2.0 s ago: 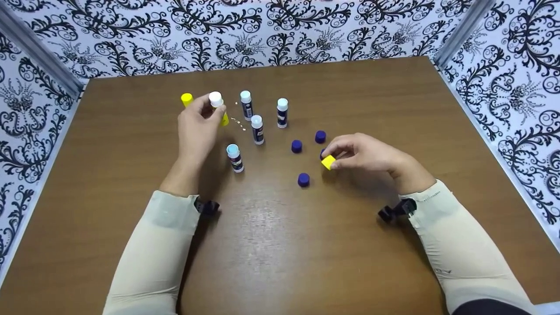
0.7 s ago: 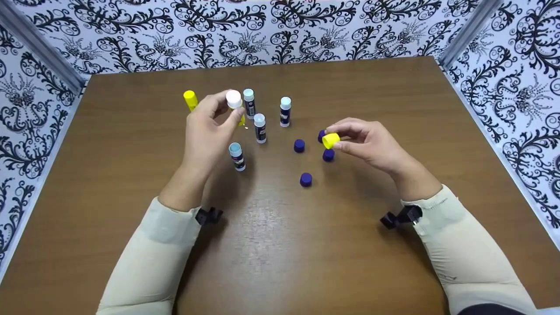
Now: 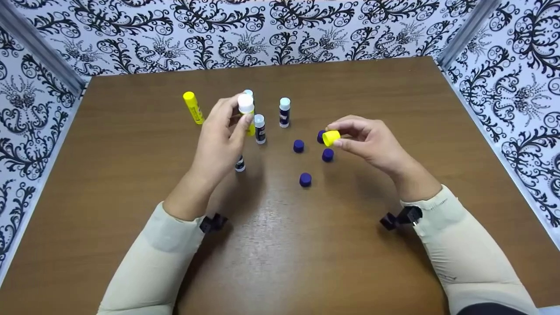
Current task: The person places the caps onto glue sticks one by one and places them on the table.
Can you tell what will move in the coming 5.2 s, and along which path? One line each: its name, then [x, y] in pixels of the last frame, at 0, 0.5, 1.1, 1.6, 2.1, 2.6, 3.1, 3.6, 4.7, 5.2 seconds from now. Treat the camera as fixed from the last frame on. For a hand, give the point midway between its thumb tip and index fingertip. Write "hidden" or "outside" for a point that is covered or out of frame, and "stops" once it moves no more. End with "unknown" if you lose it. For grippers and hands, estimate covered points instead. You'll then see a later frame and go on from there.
yellow glue stick: [248, 116] [261, 126] [271, 136] [279, 144] [287, 153] [292, 160] [293, 161] stops
yellow cap: [331, 137] [330, 139] [327, 142] [326, 145] [322, 148] [319, 152] [316, 156] stops
left hand: [253, 109] [271, 123] [282, 140] [293, 145] [300, 155] [301, 166] [305, 166] stops
right hand: [332, 139] [331, 140] [328, 144] [326, 147] [323, 152] [321, 155] [317, 160] stops

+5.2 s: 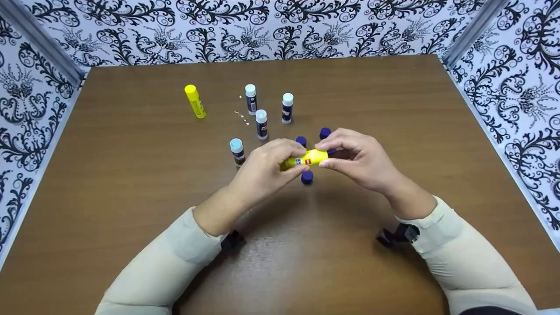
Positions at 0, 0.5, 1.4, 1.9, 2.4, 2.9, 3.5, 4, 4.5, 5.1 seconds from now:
yellow glue stick: [297, 161] [298, 162] [298, 160] [298, 159] [297, 157] [293, 149] [282, 137] [269, 125] [254, 114] [223, 97]
yellow cap: [319, 157] [320, 157] [321, 156] [321, 153] [319, 150] [315, 142] [303, 128] [289, 114] [272, 101] [234, 81]
left hand: [309, 165] [310, 165] [310, 164] [310, 163] [308, 161] [304, 154] [292, 140] [279, 128] [263, 115] [229, 90]
right hand: [321, 161] [320, 161] [320, 160] [321, 157] [324, 154] [328, 147] [328, 142] [326, 141] [326, 139] [330, 137]

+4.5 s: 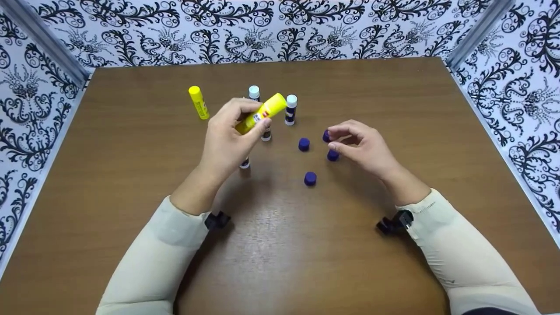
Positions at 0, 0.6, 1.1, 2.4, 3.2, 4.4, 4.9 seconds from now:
yellow glue stick: [259, 116] [228, 98] [201, 90] [180, 98] [187, 102] stops
yellow cap: [277, 103] [239, 82] [203, 72] [172, 85] [181, 91] stops
left hand: [267, 117] [234, 92] [204, 83] [180, 93] [188, 100] stops
right hand: [330, 141] [333, 139] [333, 140] [332, 141] [332, 142] [331, 152] [331, 155]

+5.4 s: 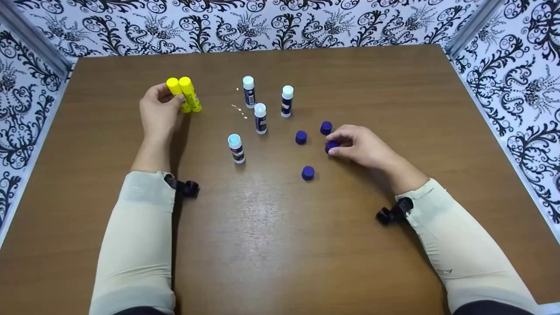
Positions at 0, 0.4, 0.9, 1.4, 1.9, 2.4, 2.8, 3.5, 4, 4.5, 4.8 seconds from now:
left hand: [179, 92] [173, 91] [166, 86] [182, 87] [211, 108] [223, 126] [229, 138] [240, 148] stops

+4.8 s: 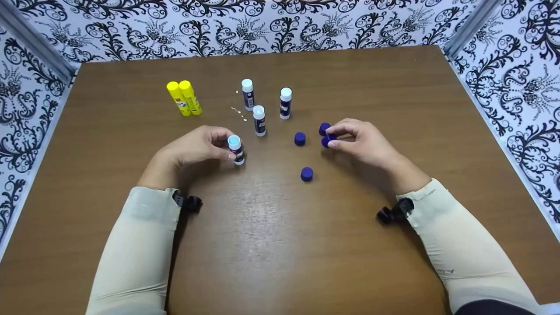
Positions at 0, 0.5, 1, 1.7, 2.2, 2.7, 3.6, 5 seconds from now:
dark blue glue stick: [236, 151] [238, 147] [239, 141] [244, 138] [246, 137] [248, 138] [250, 141] [260, 147]
left hand: [240, 154] [242, 152] [244, 145] [249, 141] [250, 140] [253, 140] [257, 143] [267, 149]

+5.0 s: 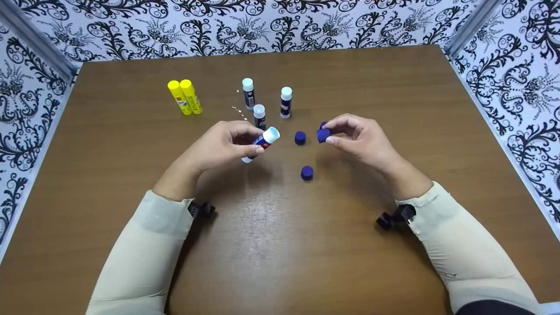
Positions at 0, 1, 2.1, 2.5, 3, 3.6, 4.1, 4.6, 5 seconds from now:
dark blue glue stick: [261, 145] [276, 157] [284, 166] [284, 165] stops
dark blue cap: [324, 135] [315, 147] [307, 157] stops
left hand: [267, 148] [285, 163] [292, 172] [293, 171] [295, 169] [297, 166] stops
right hand: [327, 137] [319, 149] [312, 160] stops

